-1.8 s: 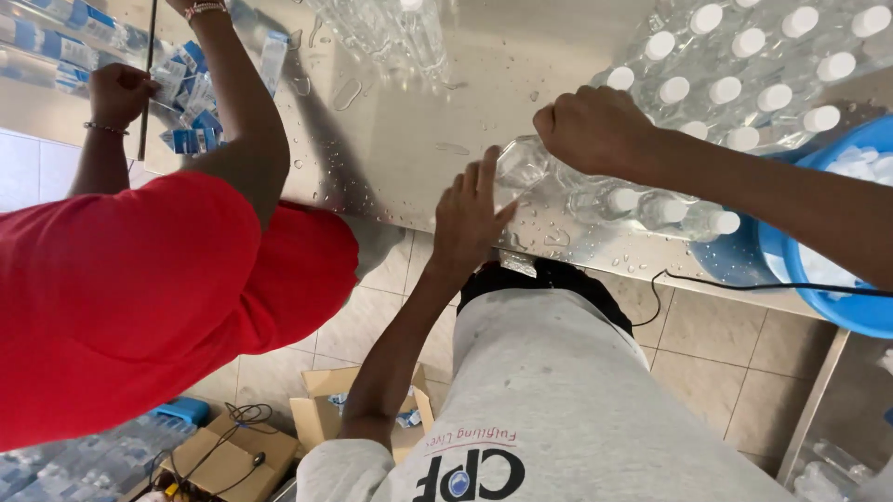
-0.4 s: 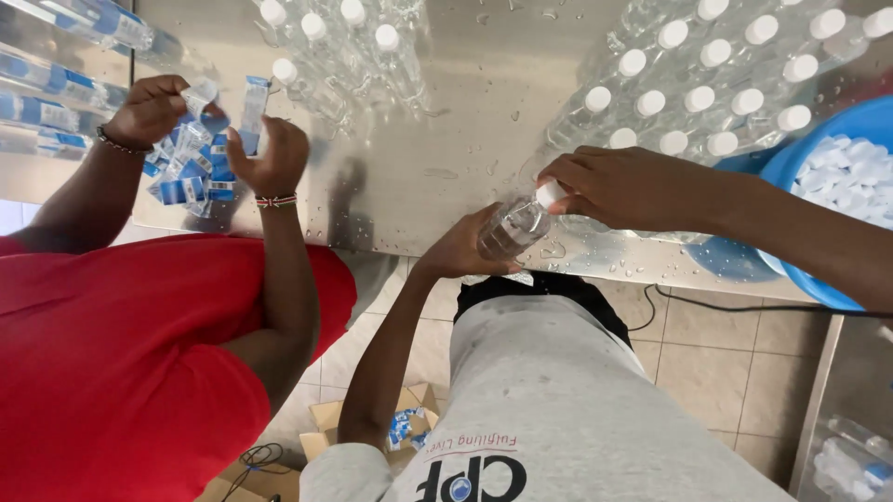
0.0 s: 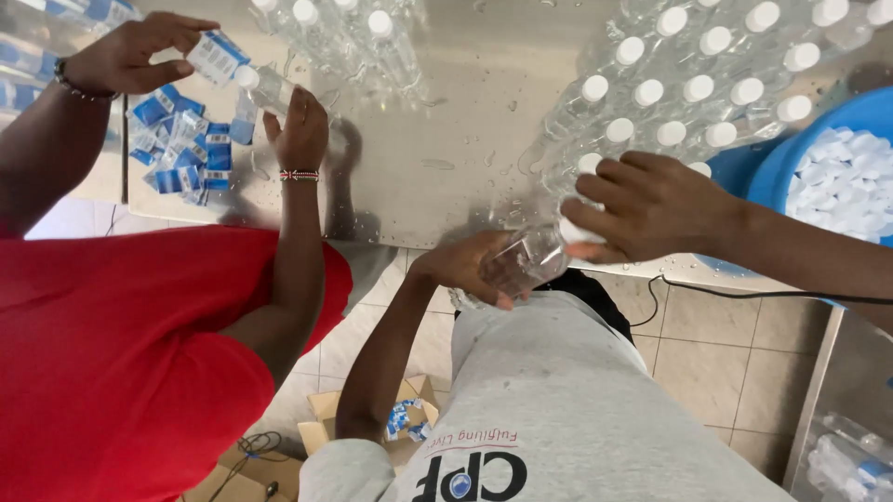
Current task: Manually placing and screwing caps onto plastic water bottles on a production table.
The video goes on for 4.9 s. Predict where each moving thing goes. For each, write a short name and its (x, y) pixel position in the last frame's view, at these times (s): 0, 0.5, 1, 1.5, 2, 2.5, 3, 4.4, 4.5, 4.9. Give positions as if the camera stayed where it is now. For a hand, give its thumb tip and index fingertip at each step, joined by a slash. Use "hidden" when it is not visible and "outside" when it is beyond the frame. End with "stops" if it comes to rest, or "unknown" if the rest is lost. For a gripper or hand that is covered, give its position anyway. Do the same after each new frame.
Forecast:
clear water bottle with white cap: (522, 262) (462, 160) (330, 91) (239, 100) stops
clear water bottle with white cap: hidden hidden (573, 166) (526, 192) (511, 189) (512, 202) (504, 202) (427, 90) (409, 94) (354, 79)
left hand: (516, 309)/(539, 269) (473, 181)/(429, 138) (364, 85)/(294, 86) (543, 238)/(528, 178) (519, 232)/(511, 185) (518, 251)/(506, 176) (493, 233)/(503, 180) (409, 115)/(393, 84) (408, 113)/(386, 90) (392, 88)/(331, 85)
right hand: (568, 258)/(584, 212) (504, 94)/(561, 154) (580, 179)/(589, 156) (536, 156)/(534, 129) (536, 156)/(520, 140) (556, 173)/(558, 171) (544, 163)/(578, 191) (545, 179)/(551, 160) (556, 182)/(558, 162) (560, 173)/(563, 154)

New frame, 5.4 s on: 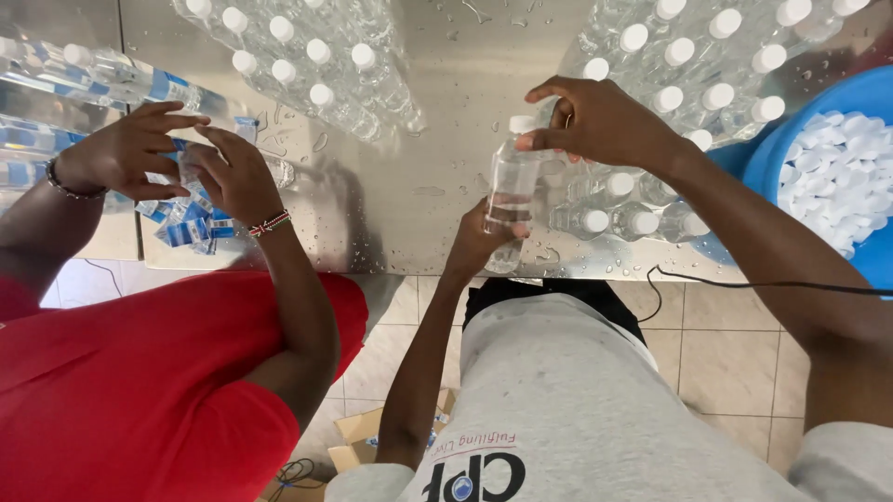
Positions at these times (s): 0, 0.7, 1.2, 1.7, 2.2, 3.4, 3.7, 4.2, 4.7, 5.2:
clear water bottle with white cap: (512, 192) (499, 211) (513, 253) (518, 295) (501, 209) (215, 169) stops
clear water bottle with white cap: hidden hidden hidden hidden hidden (519, 182) (499, 206) (504, 229) (498, 252) (490, 280)
left hand: (526, 230)/(521, 202) (508, 236)/(513, 204) (504, 292)/(522, 252) (488, 332)/(518, 315) (478, 229)/(474, 195) (444, 212)/(373, 165) (522, 227)/(526, 199) (511, 251)/(527, 213) (505, 286)/(521, 239) (488, 308)/(524, 273)
right hand: (521, 148)/(527, 116) (536, 152)/(515, 140) (549, 199)/(583, 196) (581, 296)/(572, 251) (551, 180)/(582, 183) (521, 179)/(527, 159) (520, 138)/(522, 110) (532, 169)/(520, 161) (545, 211)/(546, 175) (531, 209)/(583, 221)

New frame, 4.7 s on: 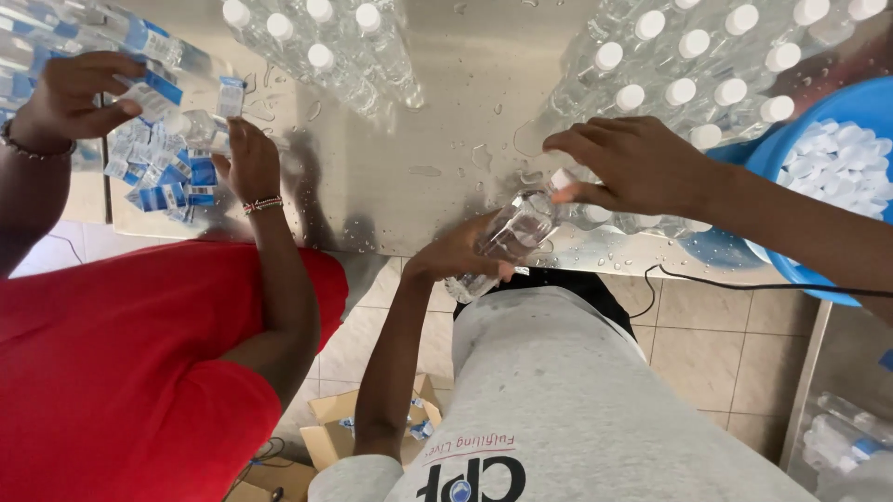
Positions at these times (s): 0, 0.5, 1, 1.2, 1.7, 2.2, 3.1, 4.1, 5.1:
clear water bottle with white cap: (511, 237) (502, 266) (504, 230) (463, 183) (301, 103) (214, 118) stops
clear water bottle with white cap: hidden hidden hidden hidden (598, 171) (525, 171) (498, 194) (349, 144) (311, 87)
clear water bottle with white cap: hidden hidden hidden hidden hidden hidden hidden (560, 193) (516, 208)
left hand: (509, 274)/(528, 226) (492, 295)/(528, 262) (506, 281)/(493, 216) (458, 207)/(443, 156) (334, 103)/(264, 106) (529, 225)/(503, 147) (511, 225)/(507, 190) (392, 150)/(329, 144) (526, 221)/(519, 202)
right hand: (557, 198)/(560, 162) (545, 195)/(596, 212) (536, 170)/(583, 194) (511, 119)/(548, 166) (608, 189)/(624, 164) (552, 170)/(552, 148) (535, 144)/(541, 135) (547, 179)/(576, 179) (563, 124)/(555, 109)

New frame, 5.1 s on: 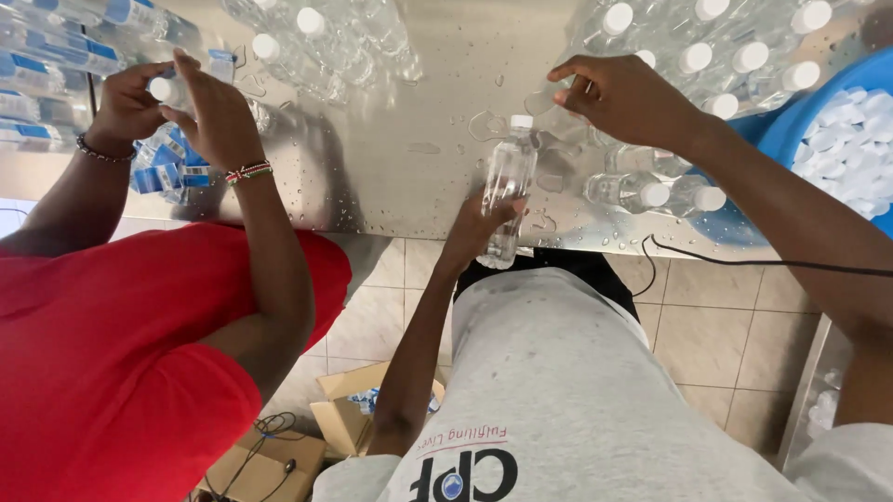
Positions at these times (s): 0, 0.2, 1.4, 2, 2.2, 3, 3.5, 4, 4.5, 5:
clear water bottle with white cap: (507, 191) (504, 194) (471, 177) (324, 104) (322, 97) (295, 86) stops
clear water bottle with white cap: hidden hidden hidden (580, 58) (584, 56) (497, 169) (518, 168) (497, 243) (464, 161) (340, 115)
left hand: (519, 203)/(514, 183) (517, 207)/(517, 185) (485, 205)/(464, 156) (357, 95)/(296, 113) (355, 84)/(290, 102) (513, 184)/(521, 160) (530, 208)/(524, 161) (498, 275)/(532, 246) (458, 162)/(452, 135) (357, 96)/(305, 123)
right hand: (557, 99)/(549, 83) (549, 122)/(522, 105) (522, 120)/(552, 148) (588, 40)/(624, 35) (582, 31)/outside (544, 85)/(525, 75) (537, 107)/(583, 133) (563, 223)/(563, 180) (516, 114)/(551, 158) (637, 16)/outside

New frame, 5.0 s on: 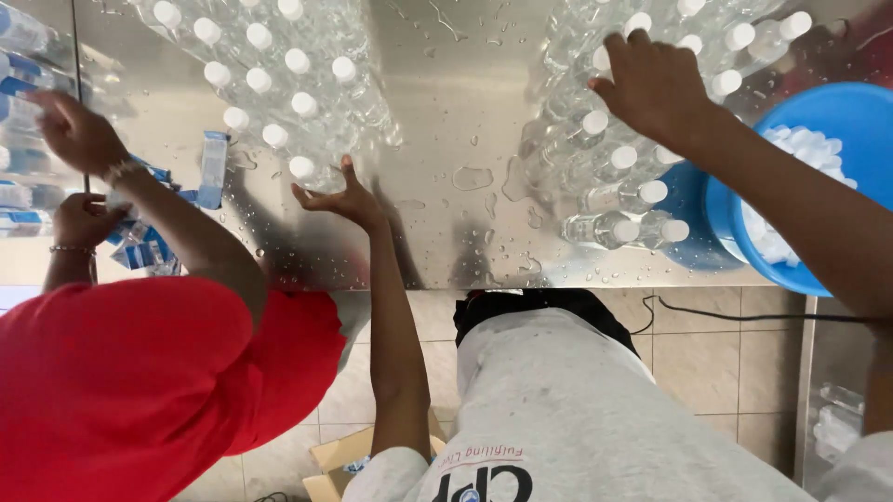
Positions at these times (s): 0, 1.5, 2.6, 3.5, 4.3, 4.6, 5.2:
clear water bottle with white cap: (326, 176) (308, 175) stops
clear water bottle with white cap: (578, 92) (496, 203) (494, 261) (502, 264) (500, 245) stops
left hand: (341, 158)/(293, 185) (512, 230)/(503, 194) (464, 276)/(516, 270) (482, 271)/(537, 275) (478, 257)/(544, 259) (492, 269)/(530, 259) (476, 267)/(532, 257)
right hand: (587, 79)/(614, 57) (522, 153)/(509, 137) (555, 234)/(528, 229) (577, 250)/(543, 234) (595, 246)/(545, 179) (565, 214)/(549, 186) (566, 220)/(539, 192)

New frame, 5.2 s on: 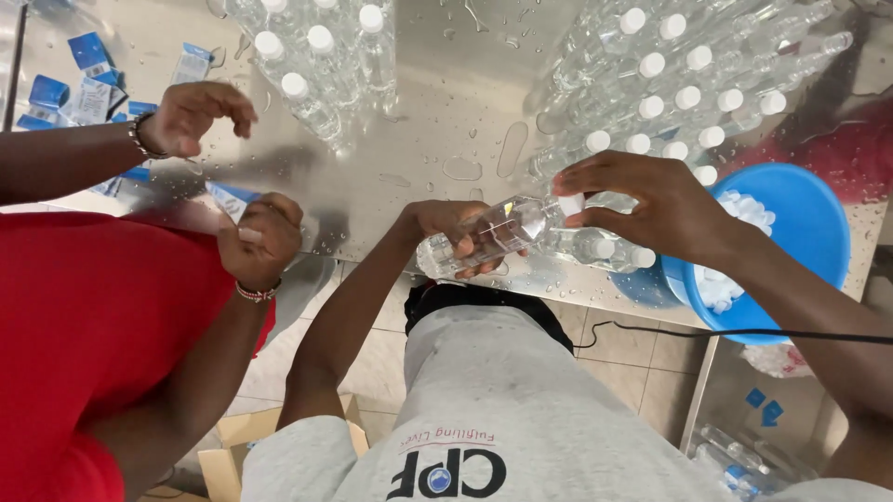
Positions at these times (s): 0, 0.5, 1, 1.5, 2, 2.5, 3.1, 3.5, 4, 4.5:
clear water bottle with white cap: (495, 234) (512, 224) (509, 246) (502, 249) (497, 257) (480, 221) (282, 104) (252, 84) (260, 94) (260, 94)
clear water bottle with white cap: hidden hidden hidden hidden hidden hidden (566, 153) (532, 154) (491, 208) (502, 223)
left hand: (465, 251)/(517, 254) (497, 262)/(530, 234) (496, 282)/(523, 255) (491, 279)/(521, 259) (482, 279)/(509, 249) (474, 255)/(474, 203) (315, 101)/(247, 109) (304, 91)/(220, 96) (504, 224)/(503, 203) (512, 246)/(510, 208)
right hand: (572, 220)/(554, 187) (585, 197)/(556, 194) (574, 217)/(548, 218) (578, 238)/(570, 205) (566, 240)/(565, 192) (526, 186)/(557, 200) (570, 144)/(596, 128) (541, 150)/(554, 129) (537, 139)/(535, 118) (543, 178)/(535, 166)

